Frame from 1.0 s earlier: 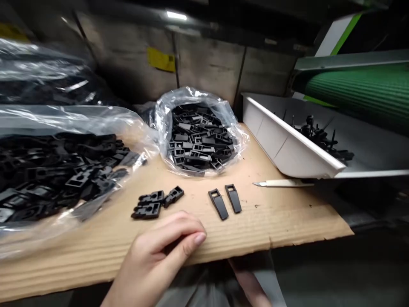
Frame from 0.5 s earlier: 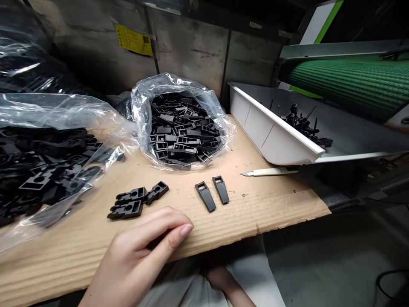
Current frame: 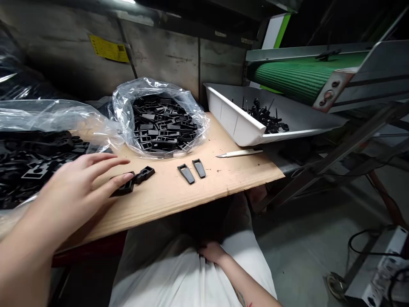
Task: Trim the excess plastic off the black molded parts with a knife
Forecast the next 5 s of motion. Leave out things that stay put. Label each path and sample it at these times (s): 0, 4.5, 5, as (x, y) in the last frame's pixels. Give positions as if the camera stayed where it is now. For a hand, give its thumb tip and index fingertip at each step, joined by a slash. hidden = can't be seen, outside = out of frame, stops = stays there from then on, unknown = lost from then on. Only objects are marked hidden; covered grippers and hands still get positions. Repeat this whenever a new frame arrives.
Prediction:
white-handled trimming knife: (239, 153) (209, 190) (212, 192)
black molded plastic buckle part: (123, 188) (174, 190) (176, 191)
right hand: (196, 252)/(197, 248) (194, 191)/(186, 186) (194, 192)/(188, 199)

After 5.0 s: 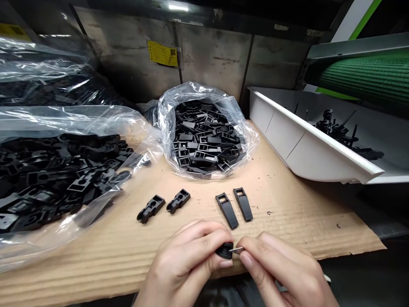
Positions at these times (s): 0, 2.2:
left hand: (225, 249)/(245, 251) (212, 253)/(238, 240)
right hand: (248, 256)/(237, 265) (258, 256)/(245, 256)

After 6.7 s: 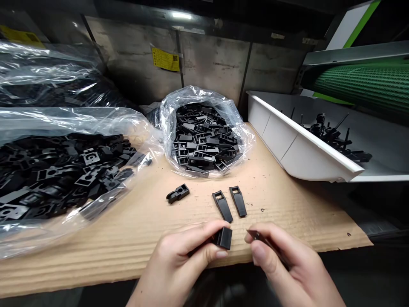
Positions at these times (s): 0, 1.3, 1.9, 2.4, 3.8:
white-handled trimming knife: (272, 247) (264, 238) (260, 246) hidden (256, 258)
black molded plastic buckle part: (222, 238) (209, 233) (220, 236) (218, 228) (211, 242)
left hand: (224, 244)/(237, 229) (214, 227)/(229, 223) (220, 244)/(233, 225) (219, 237)/(224, 223) (217, 242)/(225, 237)
right hand: (241, 242)/(237, 248) (241, 230)/(243, 244) (239, 233)/(232, 251) (241, 240)/(242, 267) (232, 247)/(224, 262)

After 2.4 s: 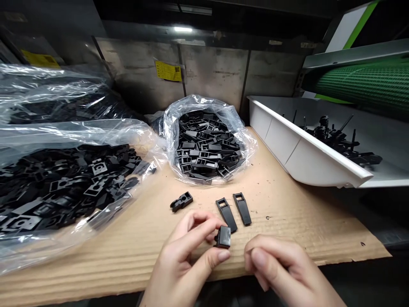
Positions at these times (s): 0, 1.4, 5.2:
white-handled trimming knife: hidden (263, 270) (255, 263)
black molded plastic buckle part: (222, 237) (215, 252) (213, 243)
left hand: (224, 247)/(229, 231) (222, 253)/(230, 247) (224, 249)/(227, 246)
right hand: (247, 251)/(249, 279) (238, 258)/(230, 273) (235, 257)/(222, 242)

